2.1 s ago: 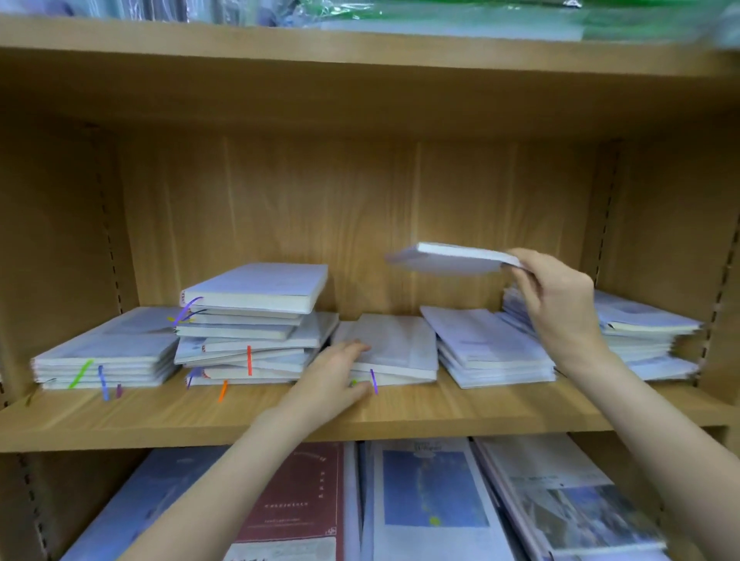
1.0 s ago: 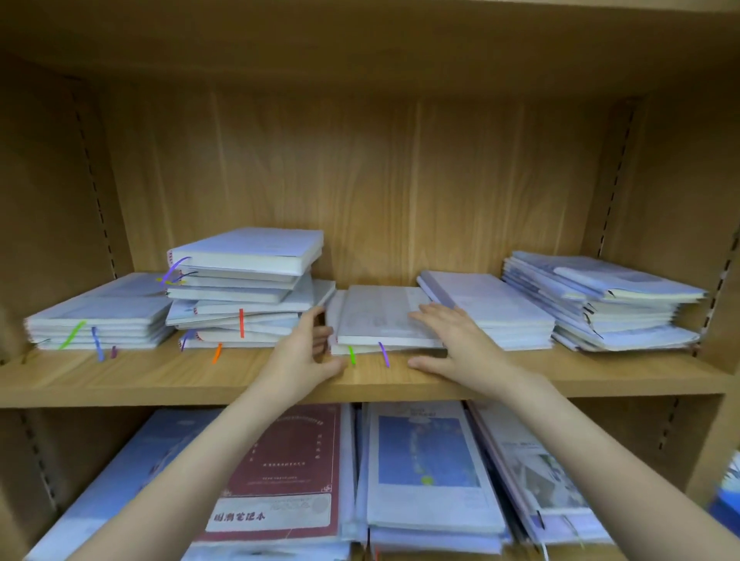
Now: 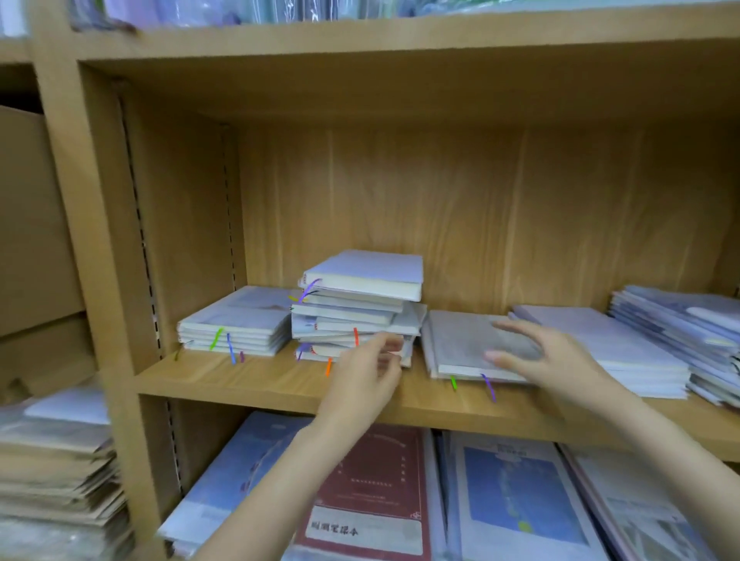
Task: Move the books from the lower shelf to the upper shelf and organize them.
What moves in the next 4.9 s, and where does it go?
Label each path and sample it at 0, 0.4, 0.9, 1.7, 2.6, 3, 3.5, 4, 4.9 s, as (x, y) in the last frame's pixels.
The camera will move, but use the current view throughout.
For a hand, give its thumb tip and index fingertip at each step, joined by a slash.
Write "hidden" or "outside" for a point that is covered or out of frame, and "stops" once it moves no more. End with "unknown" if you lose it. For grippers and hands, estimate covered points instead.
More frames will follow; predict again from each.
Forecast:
grey notebook with purple ribbon: (480, 344) (440, 339) (440, 339) (503, 340) (474, 346) (466, 343) (499, 353) (508, 373) (508, 373)
thick lavender notebook with purple ribbon: (368, 273) (364, 271) (485, 242) (567, 330) (535, 332) (525, 330) (538, 328) (550, 331) (541, 332)
pale grey-white notebook: (353, 298) (353, 298) (353, 298) (353, 298) (353, 298) (353, 298) (353, 298) (353, 298) (621, 267)
left hand: (393, 356)/(405, 344) (309, 324)/(306, 284) (332, 324)/(329, 284) (452, 357)/(439, 327) (457, 366)/(461, 348) (452, 366)/(460, 350) (453, 349)/(462, 332) (286, 298)/(290, 272) (506, 341)/(510, 312)
right hand: (483, 351)/(487, 325) (392, 268)/(403, 277) (533, 239)/(531, 247) (615, 337)/(620, 334) (576, 336)/(585, 338) (519, 359)/(524, 324) (524, 367)/(516, 328) (427, 297)/(430, 285) (696, 267)/(688, 254)

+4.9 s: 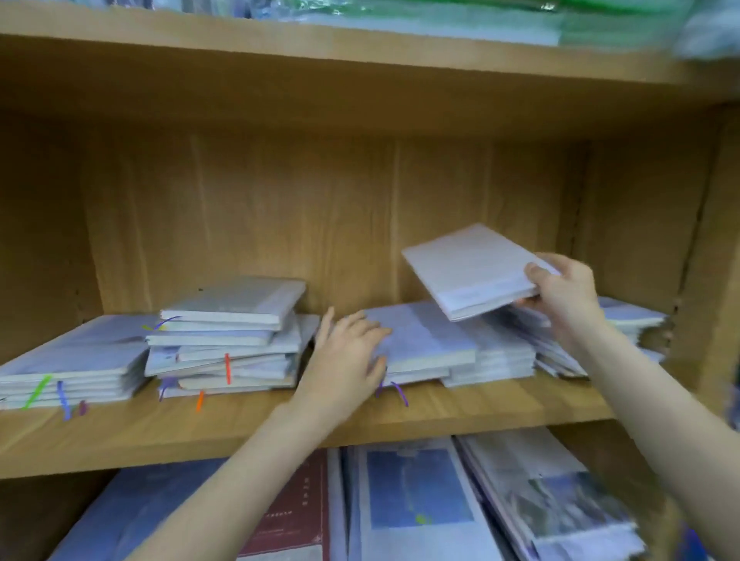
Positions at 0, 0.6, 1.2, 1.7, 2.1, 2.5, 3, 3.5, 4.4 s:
thick lavender notebook with purple ribbon: (416, 335) (399, 328) (391, 341) (333, 363) stops
pale grey-white notebook: (476, 270) (474, 314) (457, 327) (444, 331) stops
pair of grey notebooks with blue and yellow ribbons: (231, 304) (231, 304) (231, 304) (231, 304) (222, 305) (238, 304) (237, 301) (358, 302) (330, 340)
left hand: (386, 348)/(390, 319) (419, 353)/(392, 333) (401, 371)/(381, 334) (213, 365)/(223, 339) (179, 362)/(156, 317) (186, 358)/(185, 312) (181, 365)/(183, 321) (205, 376)/(209, 345) (183, 377)/(151, 335)
right hand: (530, 265)/(526, 255) (516, 300)/(518, 296) (475, 346)/(469, 338) (327, 335)/(327, 299) (249, 338)/(269, 296) (280, 298)/(287, 300) (280, 293)/(301, 294) (403, 294)/(400, 292) (254, 343)/(261, 312)

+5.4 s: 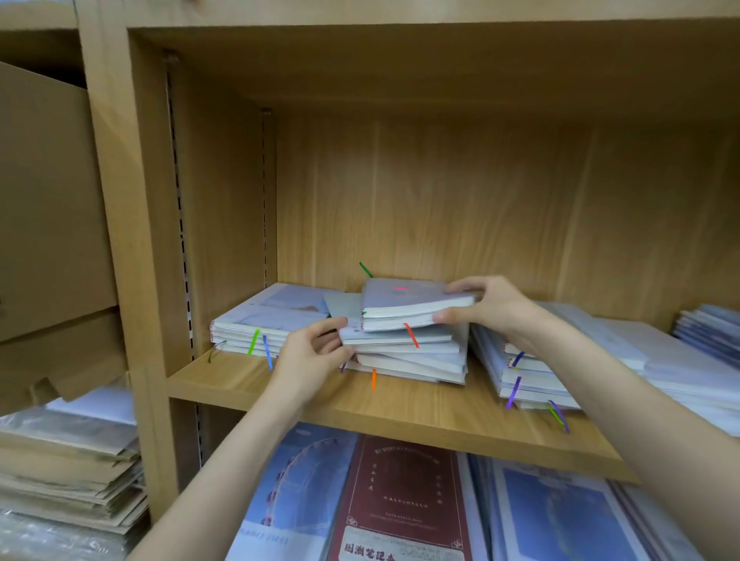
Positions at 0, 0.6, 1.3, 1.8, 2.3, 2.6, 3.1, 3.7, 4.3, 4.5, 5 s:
lavender notebook with pink sticker: (414, 297) (454, 281) (554, 308) stops
grey notebook with red ribbon: (410, 320) (452, 307) (564, 340) stops
thin pale green notebooks: (364, 327) (364, 327) (364, 327) (380, 319) (390, 298) (391, 316) (396, 318) (396, 302) outside (729, 335) (704, 343)
left hand: (348, 353)/(349, 323) (359, 340)/(365, 308) (425, 378)/(444, 335) (335, 361)/(340, 326) (340, 362)/(352, 330) (351, 357)/(347, 332) (339, 339)/(347, 336) (356, 312)/(349, 310) (682, 283)/(678, 288) (619, 359)/(614, 317) (559, 378)/(590, 329)
right hand: (430, 316)/(440, 289) (495, 285)/(500, 265) (519, 295)/(522, 256) (391, 352)/(400, 324) (423, 287)/(428, 293) (441, 353)/(452, 348) (423, 336)/(433, 329) (412, 346)/(418, 311) outside outside/(732, 335) outside/(718, 357)

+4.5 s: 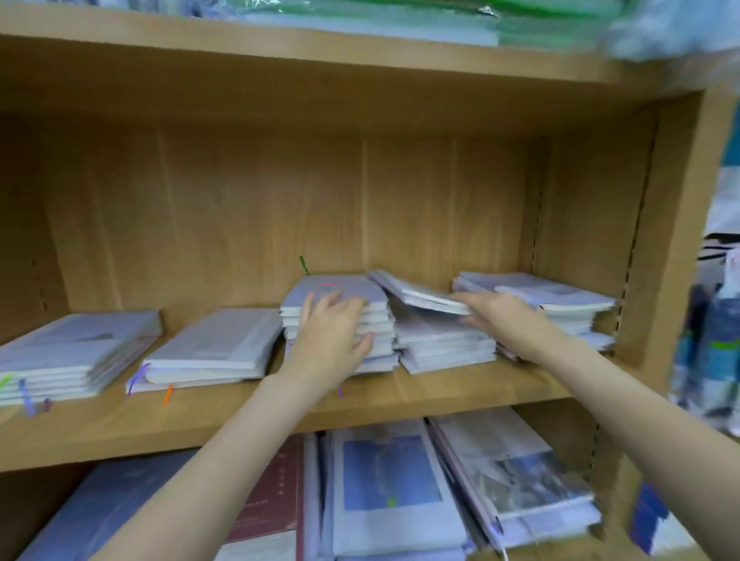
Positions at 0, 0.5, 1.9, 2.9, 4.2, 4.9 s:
thin pale green notebooks: (422, 294) (426, 301) (468, 303) stops
grey notebook with violet ribbon: (217, 339) (217, 339) (203, 336) (183, 339) (26, 342) (163, 309)
left hand: (369, 326)/(367, 293) (338, 352)/(356, 306) (156, 397)/(142, 344) (96, 380)/(106, 348) outside/(5, 377) (38, 416)/(32, 373)
right hand: (465, 317)/(450, 292) (482, 320)/(456, 310) (214, 356)/(222, 336) (217, 339)/(234, 327) (70, 337)/(115, 327) (219, 314)/(226, 296)

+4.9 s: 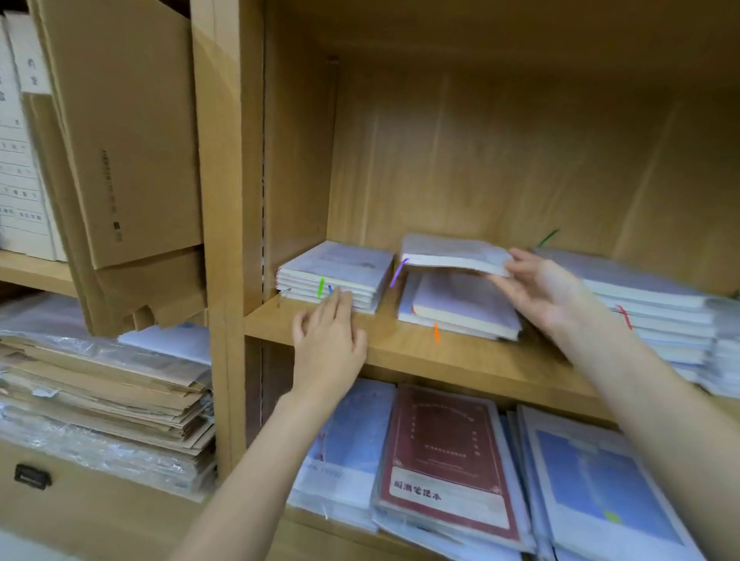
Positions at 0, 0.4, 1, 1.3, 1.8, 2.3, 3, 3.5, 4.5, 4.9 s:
pair of grey notebooks with blue and yellow ribbons: (659, 333) (659, 333) (659, 333) (659, 333) (662, 326) (656, 328) (633, 315) (479, 294) (469, 311) (462, 309)
lavender notebook with pink sticker: (619, 276) (619, 276) (619, 276) (619, 276) (599, 275) (605, 277) (591, 266) (462, 253) (456, 262) (452, 260)
grey notebook with red ribbon: (642, 308) (642, 308) (642, 308) (642, 308) (645, 307) (642, 310) (625, 300) (476, 282) (469, 293) (464, 289)
grey notebook with violet ribbon: (457, 253) (465, 288) (491, 289) (491, 289) (491, 289) (491, 289) (491, 289) (491, 289) (474, 324) (473, 323)
lilac notebook with yellow sticker: (465, 303) (465, 303) (465, 303) (465, 303) (465, 303) (465, 303) (465, 303) (465, 303) (465, 303) (478, 336)
left hand: (354, 319)/(347, 283) (417, 329)/(413, 292) (440, 297)/(436, 258) (546, 292)/(540, 290) (589, 280)/(596, 295) (596, 283)/(594, 295) (577, 272)/(583, 273) (438, 259)/(434, 269) (414, 313)/(410, 296) (408, 329)/(411, 340)
right hand: (504, 270)/(499, 253) (491, 320)/(501, 299) (570, 296)/(571, 253) (679, 272)/(686, 296) (667, 284)/(677, 293) (679, 294)/(684, 292) (656, 286)/(663, 286) (505, 266)/(521, 266) (509, 315)/(525, 269) (500, 346)/(521, 312)

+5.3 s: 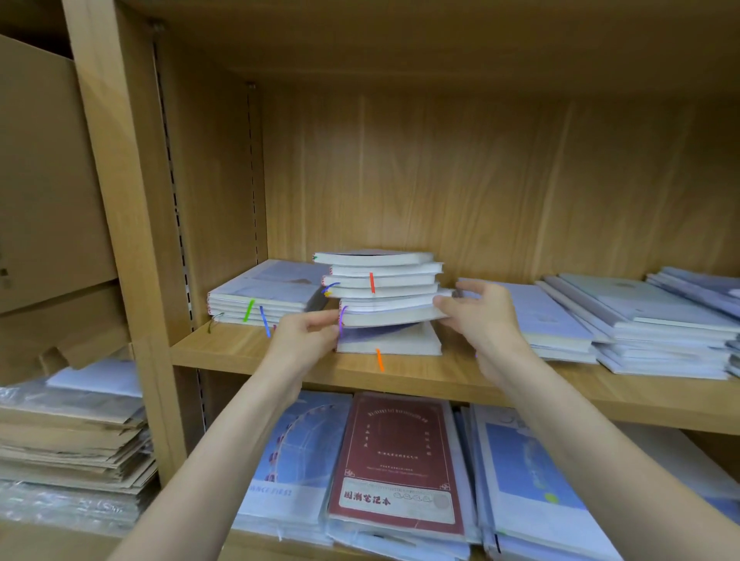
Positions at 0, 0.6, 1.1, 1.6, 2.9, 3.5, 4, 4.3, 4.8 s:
thick lavender notebook with purple ribbon: (538, 312) (538, 312) (538, 312) (538, 312) (526, 311) (519, 328) stops
pair of grey notebooks with blue and yellow ribbons: (382, 286) (386, 279) (361, 280) (375, 304) stops
lavender notebook with pink sticker: (373, 257) (372, 250) (351, 254) (293, 276) (293, 276) (293, 276) (296, 277) (278, 272) (363, 274)
grey notebook with red ribbon: (384, 270) (387, 262) (359, 268) (362, 287) stops
grey notebook with violet ribbon: (387, 302) (394, 293) (378, 289) (407, 310) stops
lilac notebook with yellow sticker: (391, 316) (402, 306) (385, 304) (527, 252) (512, 285) (510, 290) stops
left hand: (339, 329)/(352, 316) (346, 299)/(354, 305) (340, 311)/(335, 320) (359, 338)/(355, 335) (502, 354)/(483, 308) (444, 340)/(442, 304) (225, 303)/(231, 271) (219, 296)/(229, 267) (289, 312)/(308, 286)
right hand: (434, 296)/(455, 282) (435, 277)/(458, 282) (414, 287)/(427, 282) (599, 239)/(599, 222) (541, 332)/(525, 285) (513, 345)/(505, 292) (316, 320)/(314, 268) (301, 256)/(296, 247) (378, 308)/(386, 275)

